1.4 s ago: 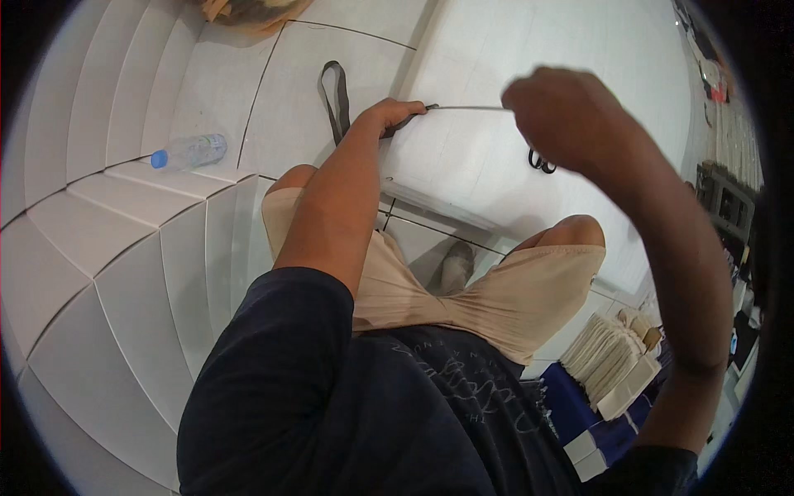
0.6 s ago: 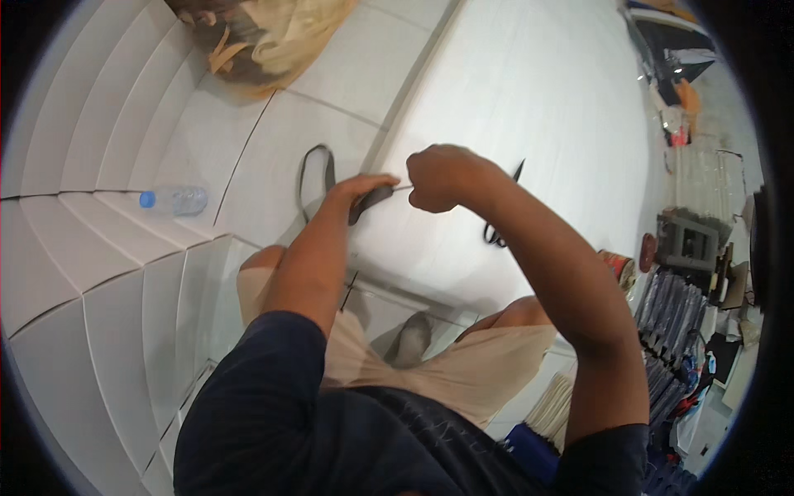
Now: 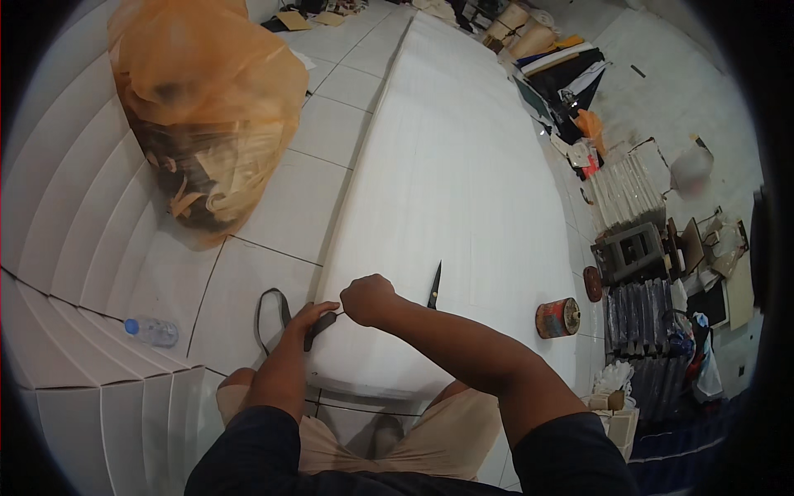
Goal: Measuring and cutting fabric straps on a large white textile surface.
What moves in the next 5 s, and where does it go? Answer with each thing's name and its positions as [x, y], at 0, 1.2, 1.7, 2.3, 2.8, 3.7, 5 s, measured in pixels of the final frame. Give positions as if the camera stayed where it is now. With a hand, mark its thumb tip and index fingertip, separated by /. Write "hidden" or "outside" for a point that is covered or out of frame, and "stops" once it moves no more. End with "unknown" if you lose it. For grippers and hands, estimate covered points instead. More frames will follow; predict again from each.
long red-handled screwdriver: [340, 312] [406, 287] [394, 295] [400, 303] stops
dark gray fabric strap: [280, 304] [307, 322] [283, 302] [294, 325] [315, 316] [317, 314] [304, 327]
left hand: [340, 303]/[339, 306] [323, 309]/[327, 315] [299, 320]/[296, 317] [305, 319]/[296, 321] [312, 312]/[309, 321] [312, 312]/[316, 311] [312, 308]/[315, 312]
right hand: [357, 307]/[360, 305] [413, 326]/[412, 323] [388, 347]/[405, 325] [317, 336]/[319, 333] [314, 319]/[318, 321] [330, 320]/[324, 313] [316, 314]/[322, 310]

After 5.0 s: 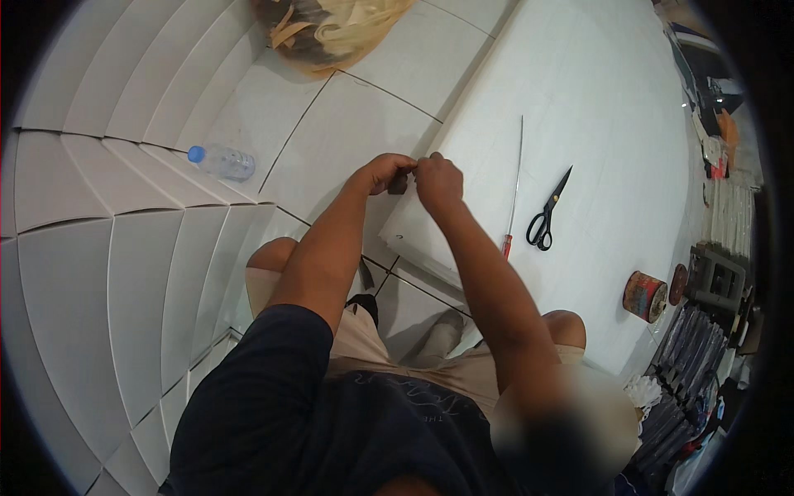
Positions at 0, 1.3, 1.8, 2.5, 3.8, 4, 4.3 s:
black tailor scissors: [550, 207] [550, 207] [550, 207] [550, 207] [524, 225] [492, 240] [426, 228]
dark gray fabric strap: [398, 184] [408, 186] [398, 170] [396, 178] [390, 151] stops
left hand: [414, 165]/[415, 171] [422, 167]/[425, 167] [408, 172]/[405, 174] [406, 162]/[408, 169] [383, 142]/[380, 141] stops
right hand: [417, 172]/[425, 169] [424, 160]/[422, 156] [416, 173]/[413, 166] [420, 170]/[421, 168] [511, 237]/[502, 242] [487, 253]/[457, 270] [430, 240]/[402, 276]

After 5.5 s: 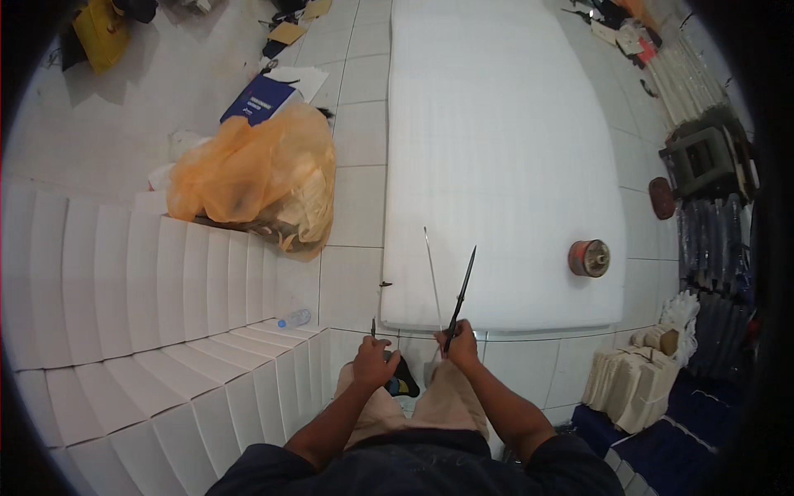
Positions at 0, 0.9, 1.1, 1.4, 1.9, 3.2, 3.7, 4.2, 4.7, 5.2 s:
long red-handled screwdriver: [435, 291] [295, 181] [244, 100] [271, 47] outside [417, 62] [419, 78] [422, 71] [425, 80] [429, 83]
black tailor scissors: [458, 308] [420, 167] [425, 138] [421, 119] [415, 59] [445, 81] stops
dark gray fabric strap: [376, 340] [312, 181] [268, 127] [272, 72] [315, 2] [390, 76] [392, 55] [398, 69] [392, 87] [388, 87]
left hand: [392, 348]/[384, 340] [301, 150]/[309, 163] [263, 104]/[269, 114] [285, 52]/[290, 59] outside [409, 70]/[406, 76] [407, 64]/[400, 70] [399, 68]/[396, 74] [394, 88]/[389, 94] [401, 95]/[403, 99]
right hand: [437, 333]/[451, 332] [402, 201]/[414, 215] [417, 158]/[423, 183] [414, 128]/[417, 154] [407, 65]/[410, 85] [400, 70]/[405, 78] [396, 75]/[403, 81] [401, 71]/[404, 77] [404, 85]/[406, 90] [405, 89]/[410, 94]

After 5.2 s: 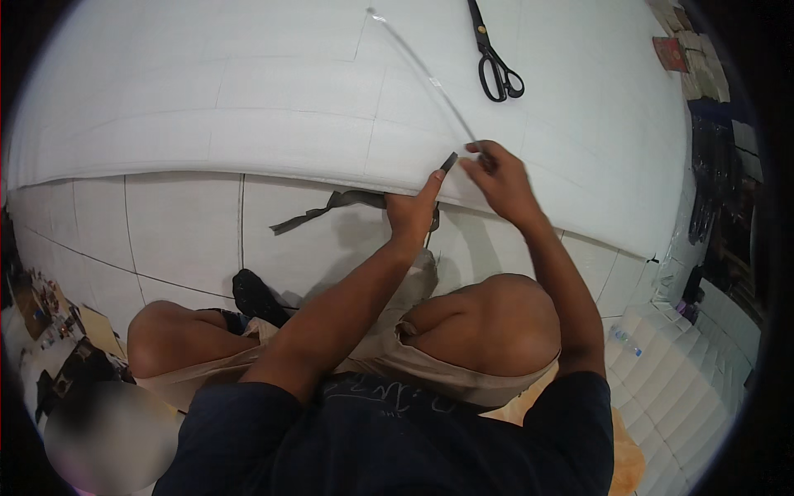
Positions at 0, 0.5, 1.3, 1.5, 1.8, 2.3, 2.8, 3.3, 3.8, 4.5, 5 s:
long red-handled screwdriver: [440, 92] [537, 233] [527, 199] [508, 185] [483, 172] [482, 171] [499, 169] [574, 132] [484, 104] stops
dark gray fabric strap: [376, 200] [378, 200] [375, 201] [377, 203] [373, 209] [373, 213] [479, 201] [460, 218] [421, 212] [419, 203] [395, 211]
left hand: [439, 174]/[424, 169] [443, 174]/[407, 168] [438, 173]/[407, 167] [430, 176]/[413, 170] [427, 181]/[419, 173] [427, 185]/[424, 176] [450, 188]/[444, 172] [417, 202]/[421, 187] [386, 186]/[401, 183] [401, 228]/[382, 227] [447, 193]/[424, 159]
right hand: [474, 167]/[479, 154] [604, 298]/[594, 268] [608, 249]/[590, 221] [577, 220]/[555, 198] [540, 193]/[514, 171] [543, 202]/[535, 191] [526, 181]/[523, 174] [684, 218]/[678, 182] [485, 233]/[483, 234] [406, 196]/[396, 189] [405, 244]/[403, 237]

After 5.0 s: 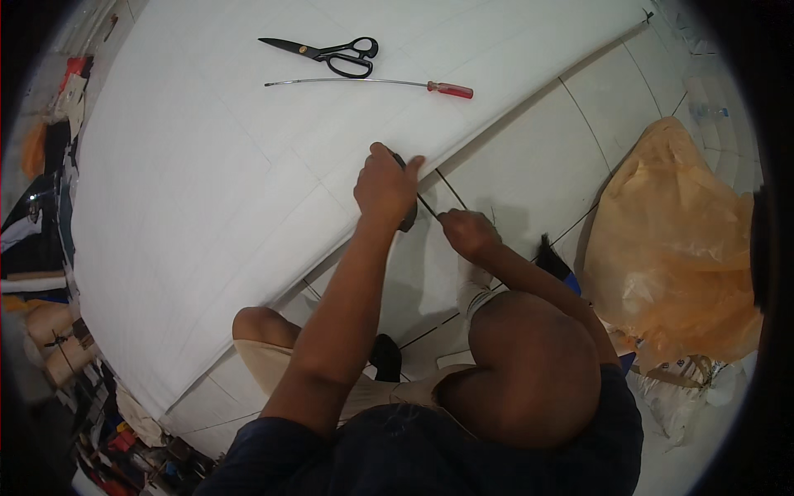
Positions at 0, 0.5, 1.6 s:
left hand: [421, 164]/[383, 161] [393, 191]/[387, 187] [407, 187]/[395, 183]
right hand: [448, 222]/[444, 218] [447, 225]/[443, 217] [399, 172]/[402, 161]

